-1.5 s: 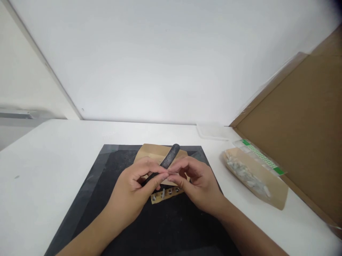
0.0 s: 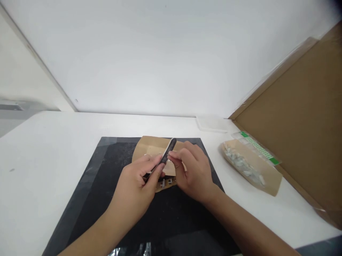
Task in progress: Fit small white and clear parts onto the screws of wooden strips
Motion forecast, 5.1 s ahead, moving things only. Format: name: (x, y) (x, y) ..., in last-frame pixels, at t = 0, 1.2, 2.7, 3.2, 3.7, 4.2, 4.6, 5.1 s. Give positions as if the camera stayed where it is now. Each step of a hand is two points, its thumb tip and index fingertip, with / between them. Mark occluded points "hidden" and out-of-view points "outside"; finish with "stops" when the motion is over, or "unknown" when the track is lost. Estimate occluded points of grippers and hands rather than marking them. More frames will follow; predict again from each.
black nail file: (164, 158) (164, 156) (162, 155) (160, 157) (148, 148) (123, 142) (128, 145) hidden
clear artificial nail tip: (168, 154) (170, 150) (167, 152) (164, 154) (169, 157) (173, 158) (173, 158) (168, 164)
left hand: (163, 165)/(170, 162) (161, 165)/(162, 180) (159, 162)/(161, 176) (159, 163)/(160, 178) (148, 154)/(150, 157) (123, 146)/(123, 138) (124, 149)/(126, 146) (159, 160)/(165, 168)
right hand: (175, 155)/(174, 163) (174, 150)/(176, 159) (171, 153)/(170, 161) (170, 153)/(170, 161) (170, 156)/(174, 158) (174, 159)/(179, 159) (175, 159)/(179, 159) (171, 163)/(178, 163)

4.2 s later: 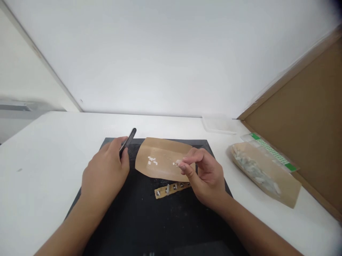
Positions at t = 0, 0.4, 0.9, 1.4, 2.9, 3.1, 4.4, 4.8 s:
clear artificial nail tip: (178, 163) (178, 163) (173, 170) (174, 176) (175, 187) (172, 189) (145, 155) (136, 160)
wooden strip with screws: (173, 188) (173, 188) (173, 188) (173, 188) hidden hidden (171, 191) (164, 192)
left hand: (126, 149)/(126, 140) (127, 152)/(129, 148) (164, 166)/(170, 174) (171, 174)/(176, 177) (176, 186)/(170, 185) (176, 188)/(169, 183) (148, 153)/(145, 164) (137, 155)/(144, 170)
right hand: (180, 164)/(185, 165) (181, 164)/(185, 165) (177, 169)/(184, 170) (173, 181)/(181, 183) (170, 192)/(182, 194) (163, 202)/(181, 189) (159, 208)/(164, 188) (155, 204)/(160, 188)

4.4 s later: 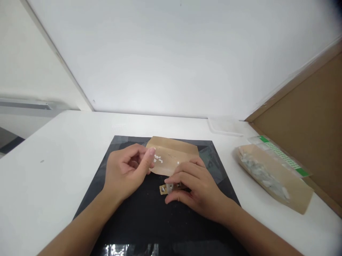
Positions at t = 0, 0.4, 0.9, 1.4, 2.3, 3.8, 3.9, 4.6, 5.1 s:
clear artificial nail tip: (152, 151) (144, 155) (119, 174) (121, 174) (126, 171) hidden hidden (162, 190) (163, 189)
wooden strip with screws: (176, 187) (169, 188) (167, 188) (166, 188) (164, 191) stops
left hand: (155, 150)/(152, 161) (145, 151)/(151, 165) (124, 164)/(152, 163) (125, 164)/(153, 164) (126, 163)/(152, 164) (157, 188)/(164, 187) (158, 188)/(163, 188) stops
right hand: (164, 202)/(169, 184) (161, 198)/(165, 184) (160, 198)/(163, 185) (159, 199)/(163, 186) (161, 199)/(167, 187) (165, 195)/(166, 193) (165, 194)/(166, 192) (166, 195)/(168, 193) (166, 194)/(171, 194)

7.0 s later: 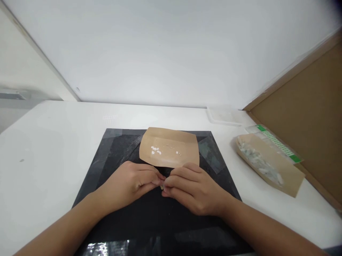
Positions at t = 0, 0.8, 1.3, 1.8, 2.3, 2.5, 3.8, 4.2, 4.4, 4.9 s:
left hand: (159, 183)/(162, 188) (162, 184)/(165, 187) (159, 184)/(161, 189) (160, 184)/(163, 186) (161, 184)/(162, 185) (161, 184)/(164, 178) (160, 184)/(166, 169) stops
right hand: (167, 191)/(172, 192) (167, 187)/(175, 196) (166, 188)/(175, 197) (166, 187)/(175, 196) (167, 187)/(173, 191) (166, 190)/(174, 191) (164, 195)/(166, 179) stops

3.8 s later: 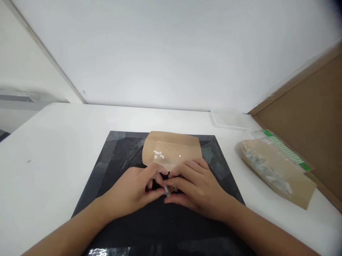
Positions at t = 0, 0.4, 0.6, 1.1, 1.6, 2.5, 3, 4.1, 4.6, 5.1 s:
left hand: (163, 190)/(168, 174) (163, 190)/(168, 174) (163, 190)/(168, 175) (163, 191)/(167, 176) (164, 190)/(167, 177) (164, 190)/(162, 179) (163, 192)/(163, 182) stops
right hand: (166, 202)/(169, 185) (165, 201)/(169, 184) (165, 201)/(170, 185) (167, 199)/(171, 186) (169, 194)/(174, 196) (169, 192)/(177, 200) (175, 198)/(178, 192) (177, 192)/(182, 187) (177, 192)/(180, 189) (176, 191)/(182, 192)

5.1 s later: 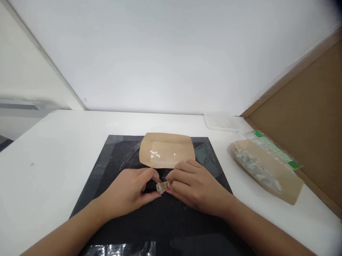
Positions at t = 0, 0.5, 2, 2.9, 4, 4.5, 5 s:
wooden strip with screws: (165, 186) (165, 185) (171, 184) (171, 184) (171, 183) (171, 186) (174, 186)
right hand: (168, 189)/(175, 189) (168, 188)/(174, 189) (176, 185)/(180, 180) (176, 185)/(180, 181) (179, 180)/(181, 181) (177, 184)/(178, 183) (194, 174)/(194, 183)

